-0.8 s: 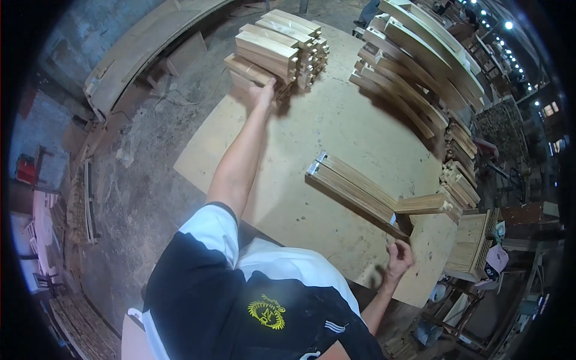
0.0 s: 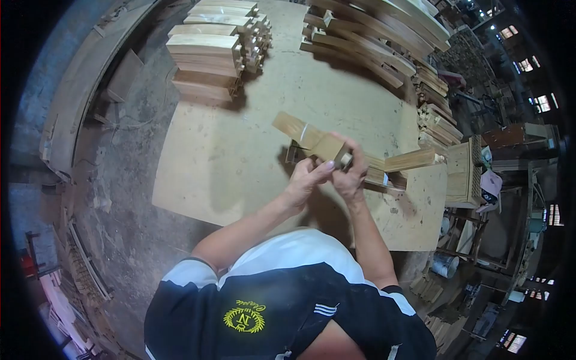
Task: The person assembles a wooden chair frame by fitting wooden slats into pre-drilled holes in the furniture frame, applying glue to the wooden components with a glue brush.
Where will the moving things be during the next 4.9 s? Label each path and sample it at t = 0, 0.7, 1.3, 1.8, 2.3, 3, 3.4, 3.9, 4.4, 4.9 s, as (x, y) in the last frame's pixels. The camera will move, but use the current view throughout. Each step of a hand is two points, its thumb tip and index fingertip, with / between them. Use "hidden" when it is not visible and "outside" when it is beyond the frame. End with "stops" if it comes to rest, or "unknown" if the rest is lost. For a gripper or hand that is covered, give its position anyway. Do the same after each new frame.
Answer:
short wooden post with tenon: (311, 139) (327, 122) (317, 117) (315, 110) (313, 103) (312, 105) (313, 123) stops
long curved wooden rail: (367, 179) (367, 179) (367, 179) (367, 179) (367, 179) (367, 179) (367, 179) (336, 177) (399, 128) (408, 123)
left hand: (328, 167)/(330, 163) (265, 141)/(270, 138) (311, 129)/(314, 109) (317, 127)/(323, 108) (333, 120)/(327, 104) (326, 125)/(316, 109) (260, 121)/(262, 121) (280, 154)/(283, 168) (301, 98)/(318, 85) (330, 75)/(334, 73)
right hand: (318, 160)/(339, 135) (339, 116)/(348, 98) (317, 130)/(321, 99) (318, 128)/(323, 100) (305, 102)/(320, 95) (304, 102)/(317, 90) (416, 179)/(417, 174) (409, 183)/(402, 189) (478, 189)/(474, 184) (468, 156)/(469, 152)

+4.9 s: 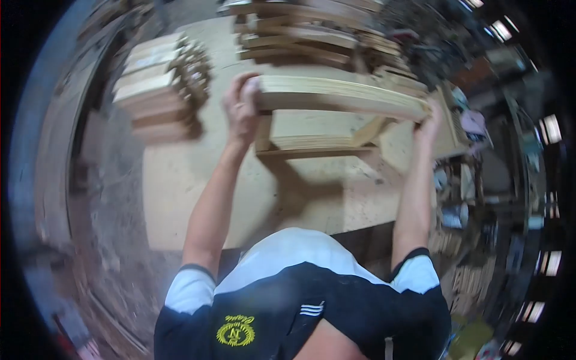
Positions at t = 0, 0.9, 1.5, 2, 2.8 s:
long curved wooden rail: (342, 94) (355, 99) (389, 108) (404, 113) (357, 115)
left hand: (250, 80)/(256, 75) (360, 97)/(345, 57) (381, 121)/(357, 92) (425, 105)/(411, 60) (362, 136)/(348, 118)
right hand: (432, 103)/(432, 99) (429, 103)/(425, 101) (377, 128)/(389, 124) (378, 128)/(389, 122) (374, 131)/(386, 124)

